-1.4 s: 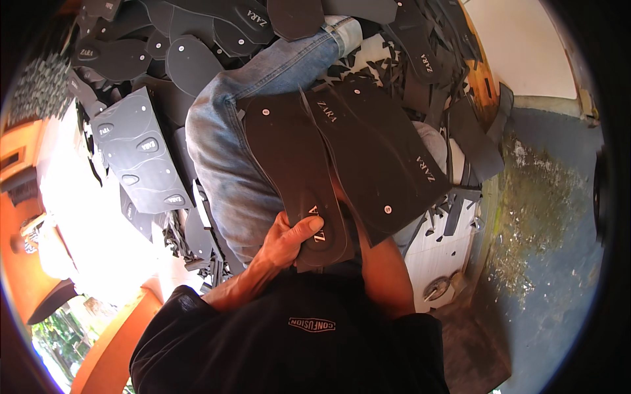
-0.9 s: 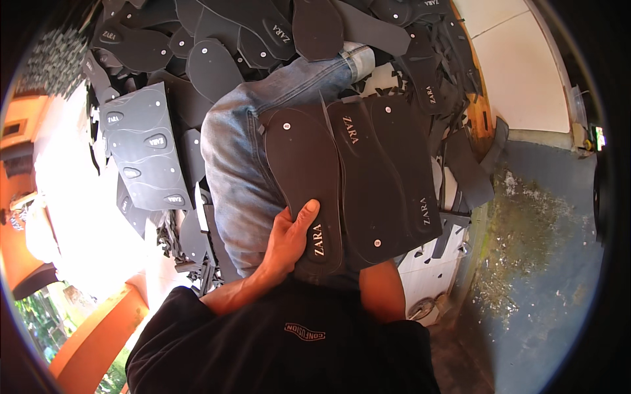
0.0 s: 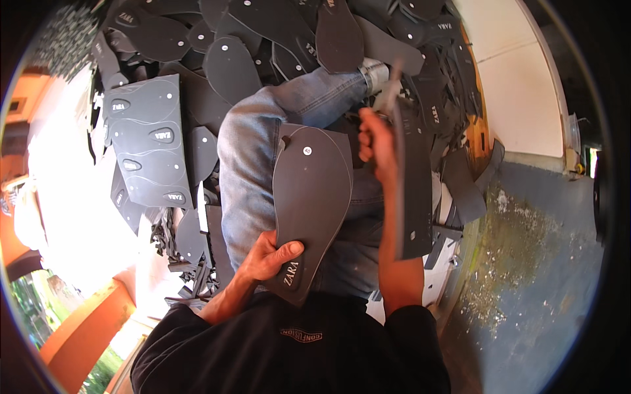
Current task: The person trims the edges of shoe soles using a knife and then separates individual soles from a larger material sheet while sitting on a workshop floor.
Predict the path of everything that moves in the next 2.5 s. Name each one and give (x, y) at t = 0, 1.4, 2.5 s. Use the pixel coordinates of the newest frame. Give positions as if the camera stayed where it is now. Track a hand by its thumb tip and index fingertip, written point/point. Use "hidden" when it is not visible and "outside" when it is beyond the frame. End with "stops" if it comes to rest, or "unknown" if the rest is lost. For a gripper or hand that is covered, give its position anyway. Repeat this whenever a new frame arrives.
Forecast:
black ZARA shoe sole: (308, 205) (296, 245) (369, 171)
black sheet of ZARA soles: (412, 177) (437, 168) (437, 168)
trimming knife: hidden (357, 231) (434, 233)
left hand: (299, 247)/(311, 245) (308, 193)/(306, 196) (389, 199)/(392, 189)
right hand: (365, 119)/(364, 130) (344, 229)/(354, 232) (411, 235)/(405, 247)

